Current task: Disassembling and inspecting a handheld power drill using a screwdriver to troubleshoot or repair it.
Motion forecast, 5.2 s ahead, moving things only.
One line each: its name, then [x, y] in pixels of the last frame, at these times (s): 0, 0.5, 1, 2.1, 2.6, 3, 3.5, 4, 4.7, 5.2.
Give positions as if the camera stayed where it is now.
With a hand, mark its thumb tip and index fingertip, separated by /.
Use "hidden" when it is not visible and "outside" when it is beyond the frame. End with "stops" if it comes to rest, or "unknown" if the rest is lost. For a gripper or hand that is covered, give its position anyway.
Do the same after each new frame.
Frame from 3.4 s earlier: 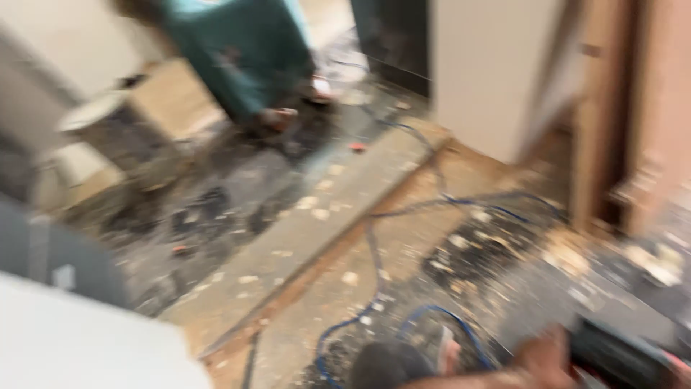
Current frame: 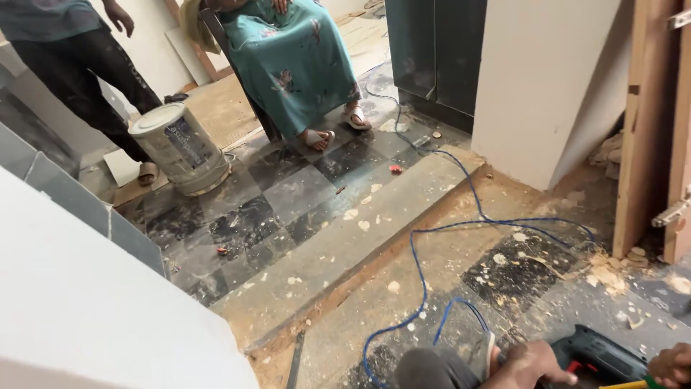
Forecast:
dark green power drill: [599, 357] [575, 322] [590, 334] [594, 331] [578, 329] [606, 330] [607, 330] [606, 332] [599, 328] [607, 332]
green and yellow screwdriver: [639, 384] [580, 318] [575, 321] [586, 278] [575, 277] [622, 257] [602, 261] [599, 256] [588, 254] [589, 252]
left hand: [575, 378]/[547, 365] outside [567, 327]/[554, 349] [582, 353]/[551, 343] [578, 352]/[549, 343] [595, 354]/[546, 325] [609, 344]/[571, 301] [610, 342]/[567, 301] [611, 347]/[555, 314] [611, 350]/[557, 309]
right hand: [679, 343]/[673, 359] [657, 298]/[627, 322] [627, 294]/[608, 323] [626, 258]/[603, 273] [614, 254]/[597, 262] [688, 234]/[655, 254] [648, 238]/[626, 258] [629, 242]/[605, 250] [596, 231]/[581, 254] [603, 230]/[587, 247]

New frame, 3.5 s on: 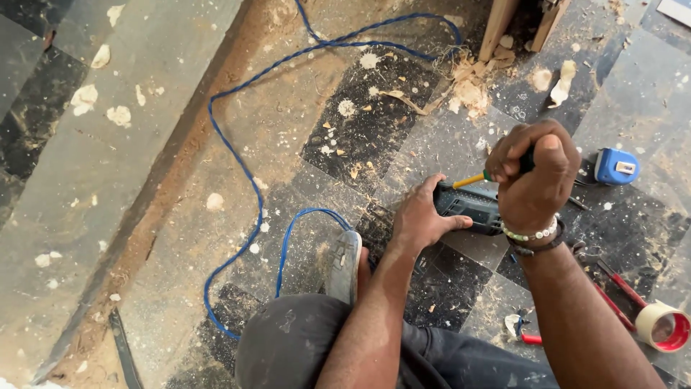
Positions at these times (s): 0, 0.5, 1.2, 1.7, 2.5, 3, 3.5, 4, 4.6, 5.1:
dark green power drill: [471, 207] [470, 209] [464, 204] [470, 205] [450, 214] [468, 214] [482, 214] [481, 215] [483, 221] [488, 222]
green and yellow screwdriver: [486, 176] [484, 177] [467, 164] [469, 165] [470, 188] [661, 202] [640, 272] [599, 250] [594, 265] [574, 267]
left hand: [473, 227]/[438, 176] [474, 224]/[433, 177] [475, 228]/[421, 194] [474, 227]/[423, 186] [469, 234]/[423, 197] [472, 240]/[422, 185] [467, 244]/[480, 187] [467, 246]/[480, 188] [490, 251]/[481, 194] [491, 258]/[479, 196]
right hand: [556, 141]/[515, 162] [532, 160]/[491, 157] [482, 129]/[458, 159] [494, 132]/[467, 149] [478, 145]/[452, 152] outside [678, 272]/outside [631, 252]/[640, 251] [627, 259]/[600, 260] [544, 271]/[552, 261]

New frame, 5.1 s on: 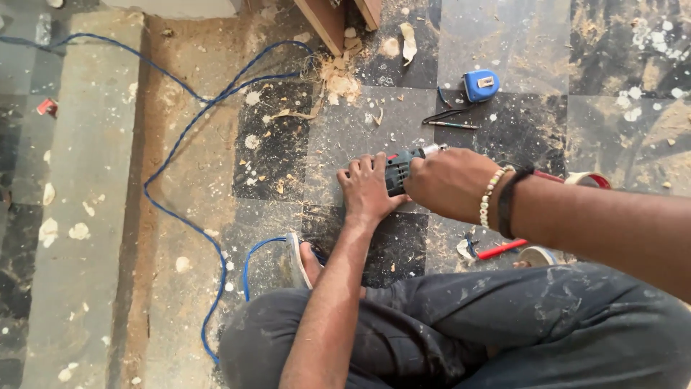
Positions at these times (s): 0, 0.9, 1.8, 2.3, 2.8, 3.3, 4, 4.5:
green and yellow screwdriver: [434, 179] [434, 190] [417, 186] [421, 182] [440, 189] [439, 193] [425, 187] [448, 181]
right hand: [422, 193]/[428, 182] [449, 196]/[456, 197] [442, 186]/[444, 178] [454, 187]/[451, 177] [460, 201]/[465, 186] [449, 200]/[462, 187] [448, 194]/[452, 185] [458, 185]/[470, 180]

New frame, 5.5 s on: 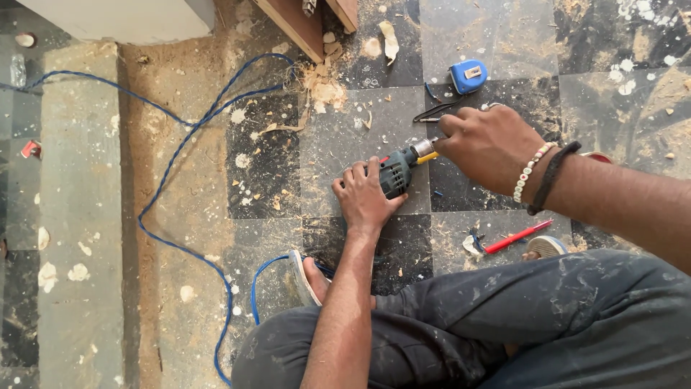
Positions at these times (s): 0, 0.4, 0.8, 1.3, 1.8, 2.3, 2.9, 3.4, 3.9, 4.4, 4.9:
dark green power drill: [392, 175] [394, 177] [395, 171] [391, 174] [383, 174] [378, 178] [382, 178] [385, 182] [384, 187] [374, 199] [385, 229]
green and yellow screwdriver: [431, 157] [426, 163] [422, 162] [434, 156] [452, 126] [413, 83] [402, 106] [395, 143] [402, 157] [458, 169] [444, 192]
left hand: [406, 201]/[371, 159] [405, 200]/[375, 158] [404, 197]/[374, 158] [402, 199]/[371, 160] [410, 197]/[367, 161] [396, 194]/[366, 162] [399, 195]/[368, 164] [404, 199]/[370, 167] [400, 208]/[369, 173] [394, 213]/[358, 187] [434, 254]/[353, 212]
right hand: [455, 150]/[448, 147] [444, 153]/[446, 151] [440, 160]/[441, 156] [446, 147]/[459, 142] [466, 130]/[470, 106] [443, 42]/[416, 96] [419, 80]/[400, 103] [437, 140]/[435, 129] [416, 152]/[429, 151] [485, 177]/[478, 180] [436, 211]/[419, 227]

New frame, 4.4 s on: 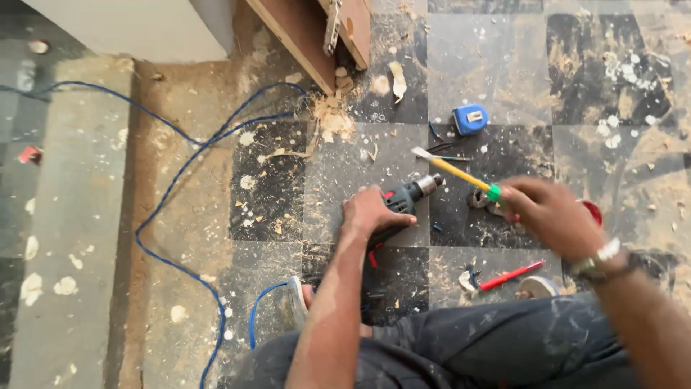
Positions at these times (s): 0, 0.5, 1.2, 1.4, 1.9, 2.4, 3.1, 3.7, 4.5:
dark green power drill: [394, 209] [422, 226] outside outside outside outside outside outside outside
green and yellow screwdriver: [477, 184] [465, 203] [423, 324] [489, 363] outside outside outside outside outside
left hand: [413, 222]/[379, 197] [465, 250]/[394, 210] outside/[358, 365] outside/[410, 382] outside outside outside outside outside
right hand: [503, 191]/[495, 194] [456, 220]/[439, 234] [439, 361]/[426, 354] outside/[505, 351] outside outside outside outside outside

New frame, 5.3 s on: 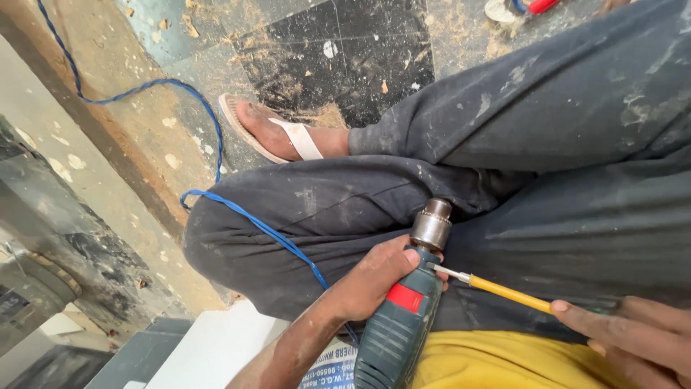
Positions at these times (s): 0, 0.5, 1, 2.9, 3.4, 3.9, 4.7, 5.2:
dark green power drill: [399, 316] [393, 322] [390, 322] [422, 367] [376, 388] [371, 380] [367, 360] [383, 351]
green and yellow screwdriver: [540, 305] [564, 309] [545, 298] hidden hidden [518, 364] [503, 332] [506, 319]
left hand: [417, 251]/[435, 260] [408, 262]/[435, 265] [403, 260]/[430, 259] outside/[448, 344] outside/[435, 343] [344, 361]/[419, 306] [351, 321]/[407, 276] [386, 306]/[424, 266]
right hand: [605, 344]/[567, 305] [609, 340]/[577, 294] [587, 327]/[558, 304] unknown

